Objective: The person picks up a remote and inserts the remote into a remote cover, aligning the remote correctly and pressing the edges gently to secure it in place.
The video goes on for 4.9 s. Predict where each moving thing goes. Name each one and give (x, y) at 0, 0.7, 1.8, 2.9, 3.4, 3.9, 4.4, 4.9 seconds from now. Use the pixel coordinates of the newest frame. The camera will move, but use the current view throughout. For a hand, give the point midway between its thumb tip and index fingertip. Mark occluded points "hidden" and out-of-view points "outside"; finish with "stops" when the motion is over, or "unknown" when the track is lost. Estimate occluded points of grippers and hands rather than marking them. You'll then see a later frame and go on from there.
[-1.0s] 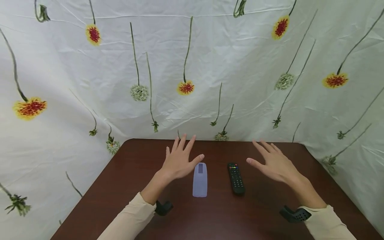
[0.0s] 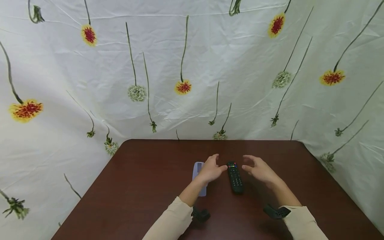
black remote control: (235, 177) (236, 177) (235, 170) (222, 157) (217, 153) stops
left hand: (215, 159) (225, 171) (224, 166) (210, 152) (205, 148) (203, 150) stops
right hand: (235, 162) (233, 171) (231, 166) (217, 151) (213, 147) (211, 147) stops

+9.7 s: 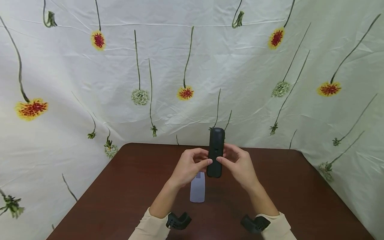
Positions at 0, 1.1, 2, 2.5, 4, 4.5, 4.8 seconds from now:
black remote control: (215, 153) (214, 153) (210, 151) (209, 153) (208, 158) (206, 160) (206, 161)
left hand: (204, 159) (203, 158) (192, 157) (189, 159) (189, 168) stops
right hand: (210, 151) (209, 152) (205, 150) (203, 152) (201, 157) (200, 158) (199, 159)

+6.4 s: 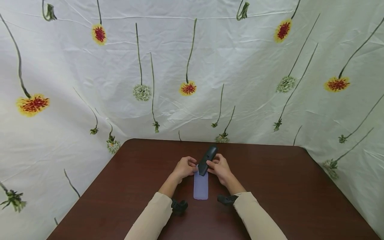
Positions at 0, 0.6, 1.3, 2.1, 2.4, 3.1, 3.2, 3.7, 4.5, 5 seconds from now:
black remote control: (208, 160) (210, 158) (211, 151) (214, 148) (218, 145) (221, 139) stops
translucent lavender remote cover: (201, 183) (201, 180) (203, 175) (206, 173) (209, 171) (212, 169) (212, 169) (209, 168) (211, 166) (213, 167)
left hand: (190, 165) (192, 164) (193, 159) (196, 157) (198, 153) (200, 150) stops
right hand: (201, 158) (203, 156) (204, 150) (207, 147) (212, 146) (208, 156) (208, 157) (207, 156) (209, 157) (210, 149)

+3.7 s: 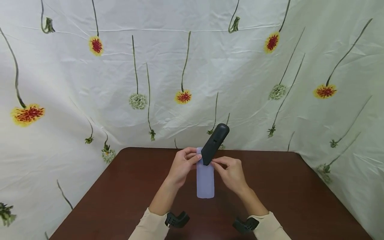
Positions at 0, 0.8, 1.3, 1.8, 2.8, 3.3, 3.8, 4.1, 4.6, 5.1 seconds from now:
right hand: (203, 162) (204, 163) (206, 155) (209, 151) (207, 154) (207, 155) (207, 161) (208, 164) (209, 158) (208, 158)

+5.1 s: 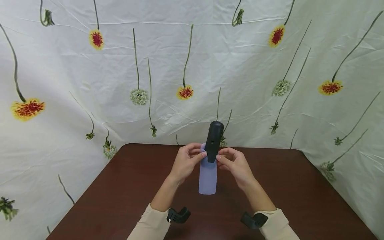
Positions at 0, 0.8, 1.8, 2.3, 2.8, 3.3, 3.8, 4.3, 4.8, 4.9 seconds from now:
black remote control: (214, 143) (214, 147) (216, 148) (217, 149) (217, 152) (216, 160) stops
translucent lavender remote cover: (208, 170) (208, 173) (212, 173) (213, 169) (212, 165) (214, 155) (214, 154) (214, 152) stops

